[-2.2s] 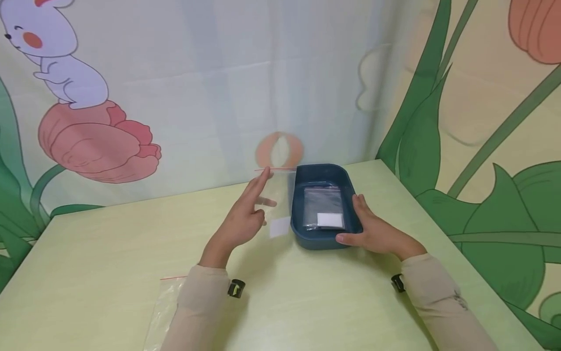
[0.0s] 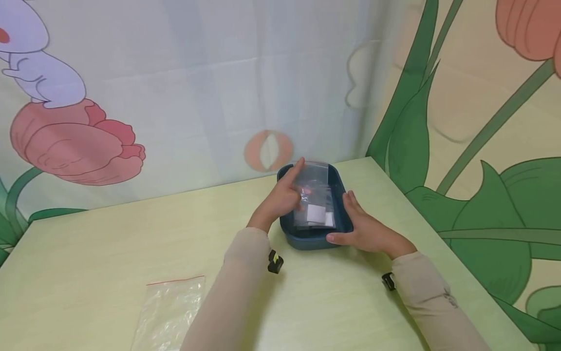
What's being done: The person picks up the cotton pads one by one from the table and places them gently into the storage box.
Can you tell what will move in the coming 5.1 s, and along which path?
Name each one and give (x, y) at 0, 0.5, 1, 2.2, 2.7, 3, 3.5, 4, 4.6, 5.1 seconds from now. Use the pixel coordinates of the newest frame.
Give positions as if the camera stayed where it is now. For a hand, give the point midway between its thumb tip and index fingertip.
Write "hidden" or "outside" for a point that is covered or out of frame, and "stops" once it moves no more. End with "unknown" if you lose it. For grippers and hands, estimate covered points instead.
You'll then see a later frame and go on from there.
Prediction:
clear zip bag with white cotton pad: (311, 193) (315, 199) (318, 201) (313, 207) stops
clear zip bag with white cotton pad: (167, 318) (167, 318) (167, 318) (167, 318) (167, 318) (167, 318) (167, 318) (144, 311) (141, 296) (146, 267)
left hand: (298, 176) (305, 181) (312, 184) (292, 190) (235, 226) (199, 253) (167, 266) (162, 267) (176, 247) (180, 242)

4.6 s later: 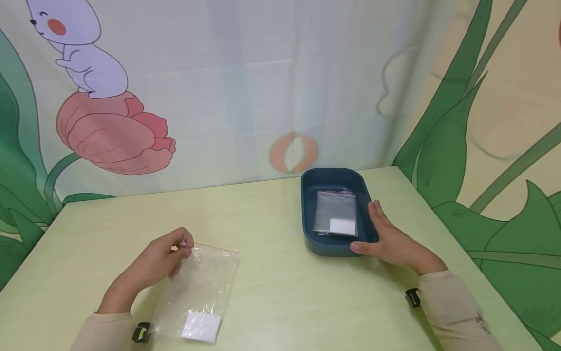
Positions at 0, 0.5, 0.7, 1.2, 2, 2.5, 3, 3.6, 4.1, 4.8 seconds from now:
clear zip bag with white cotton pad: (196, 292) (201, 262) (203, 255) (206, 239) (245, 205) (285, 189) (323, 182) (337, 201) (336, 205) (335, 211)
left hand: (200, 242) (204, 237) (206, 234) (205, 223) (244, 192) (279, 179) (315, 172) (326, 184) (325, 184) unknown

